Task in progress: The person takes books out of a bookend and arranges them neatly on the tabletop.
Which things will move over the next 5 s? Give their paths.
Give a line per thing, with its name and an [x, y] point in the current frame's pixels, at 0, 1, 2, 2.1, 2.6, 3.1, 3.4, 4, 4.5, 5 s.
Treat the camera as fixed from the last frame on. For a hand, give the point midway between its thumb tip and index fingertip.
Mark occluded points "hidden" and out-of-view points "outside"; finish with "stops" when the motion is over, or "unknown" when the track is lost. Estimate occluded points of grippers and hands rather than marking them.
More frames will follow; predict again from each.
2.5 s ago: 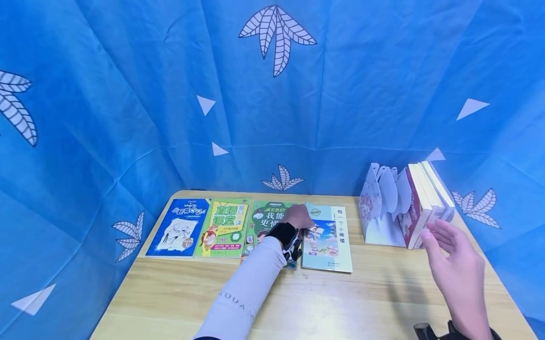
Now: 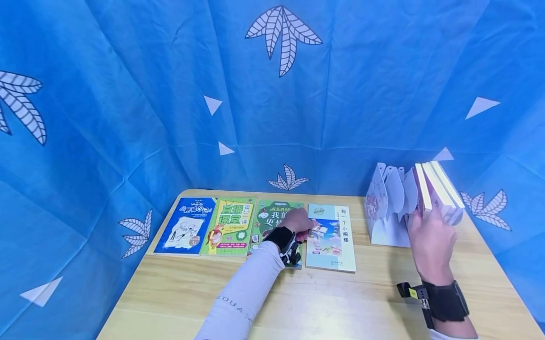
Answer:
red Diary of a Wimpy Kid book: [422, 201] [433, 209] [465, 211] [467, 211] [441, 221] [392, 238] [367, 250] [343, 263] [318, 261] [290, 257]
left hand: [307, 231] [312, 212] [310, 218] [310, 219] [311, 219] [318, 230] [321, 242] [309, 256] [283, 250] [258, 247]
right hand: [419, 207] [447, 216] [496, 223] [501, 223] [480, 220] [423, 233] [393, 242] [367, 254] [359, 256] [368, 253]

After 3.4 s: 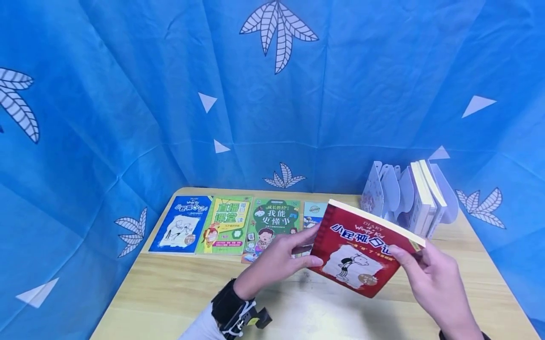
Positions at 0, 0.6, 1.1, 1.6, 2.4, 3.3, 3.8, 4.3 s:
red Diary of a Wimpy Kid book: [362, 249] [338, 262] [313, 261] [285, 256] [239, 255] [197, 271] [181, 283] [173, 286]
left hand: [317, 241] [304, 255] [279, 250] [253, 246] [207, 246] [166, 260] [153, 273] [147, 276]
right hand: [388, 241] [363, 253] [354, 256] [363, 252] [377, 245] [397, 233] [415, 223] [425, 216]

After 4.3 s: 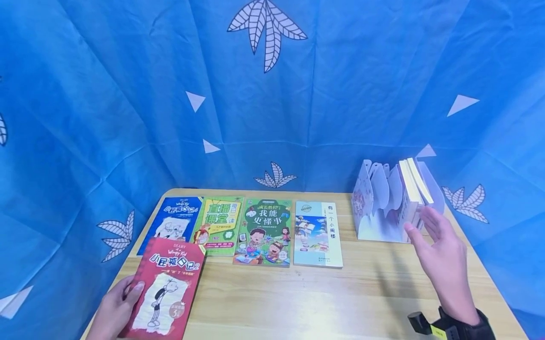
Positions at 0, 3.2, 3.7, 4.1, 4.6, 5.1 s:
red Diary of a Wimpy Kid book: [163, 290] hidden [143, 300] stops
right hand: [413, 213] [396, 206] [397, 214] [401, 211] [403, 215] [405, 217]

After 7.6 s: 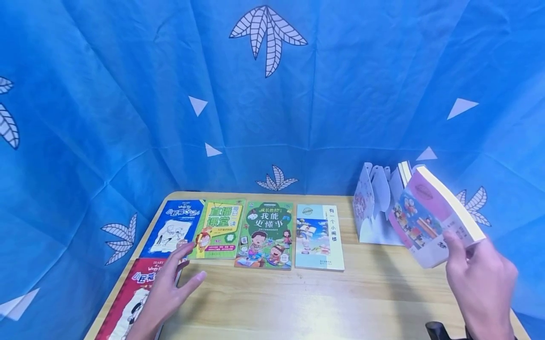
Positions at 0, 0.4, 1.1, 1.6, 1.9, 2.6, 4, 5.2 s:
pink and white illustrated book: [432, 218] [414, 223] [377, 231] [359, 237] [351, 243] [329, 260] [305, 275] [244, 284]
left hand: [195, 254] [208, 251] [227, 243] [241, 243] [252, 243] [271, 245] [280, 259] [223, 265]
right hand: [449, 229] [429, 232] [390, 234] [371, 240] [363, 244] [340, 259] [313, 265] [385, 219]

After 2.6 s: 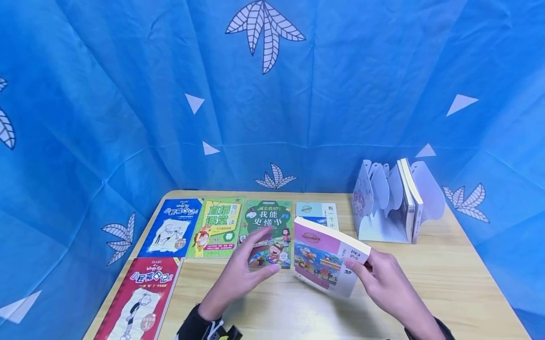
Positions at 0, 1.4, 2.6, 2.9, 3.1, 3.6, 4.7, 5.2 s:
pink and white illustrated book: [328, 259] [304, 274] [243, 283] [227, 291] [221, 294] [212, 297] [202, 303] [201, 303]
left hand: [270, 244] [279, 258] [221, 264] [208, 271] [202, 273] [192, 279] [184, 288] [184, 289]
right hand: [339, 257] [312, 264] [384, 217] [394, 213] [397, 211] [401, 210] [404, 206] [406, 203]

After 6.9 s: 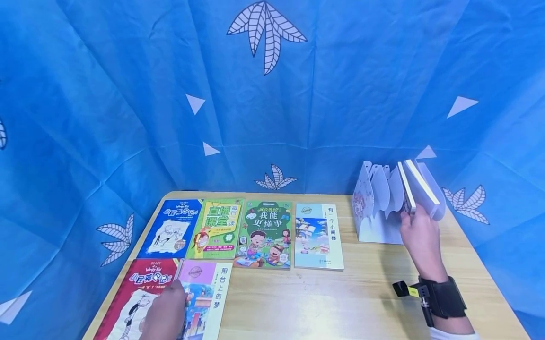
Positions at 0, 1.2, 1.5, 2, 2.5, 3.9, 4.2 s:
dark maroon illustrated book: [407, 201] [408, 205] [408, 211] [417, 210] [427, 208] [428, 206] [432, 207]
left hand: [175, 309] [182, 305] [184, 300] [200, 281] [212, 273] [234, 259] [237, 258]
right hand: [401, 213] [409, 219] [413, 221] [427, 215] [441, 215] [452, 214] [457, 215]

